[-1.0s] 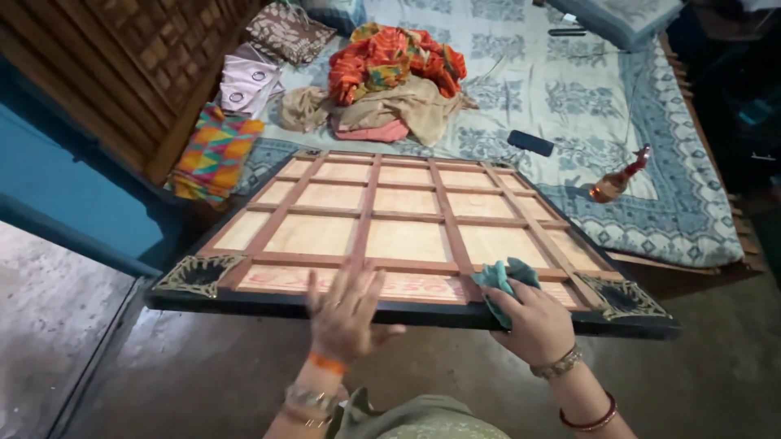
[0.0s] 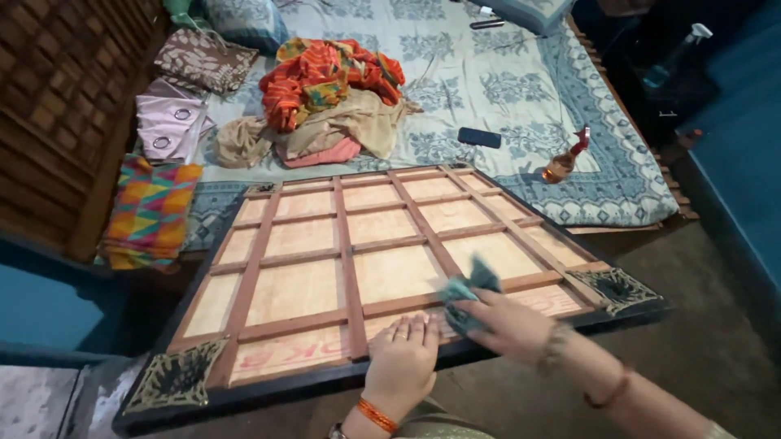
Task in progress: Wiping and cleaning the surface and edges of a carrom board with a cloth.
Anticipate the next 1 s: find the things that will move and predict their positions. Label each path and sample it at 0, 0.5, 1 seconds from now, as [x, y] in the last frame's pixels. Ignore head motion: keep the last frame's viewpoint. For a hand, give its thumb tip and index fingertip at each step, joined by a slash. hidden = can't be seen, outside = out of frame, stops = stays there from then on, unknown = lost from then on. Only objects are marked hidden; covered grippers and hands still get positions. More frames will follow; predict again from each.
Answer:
teal cleaning cloth: [467, 296] [430, 248] [476, 320]
left hand: [426, 358]/[429, 319] [424, 378]/[448, 323] [429, 395]/[443, 331]
right hand: [472, 323]/[459, 295] [428, 262]/[427, 248] [497, 336]/[471, 319]

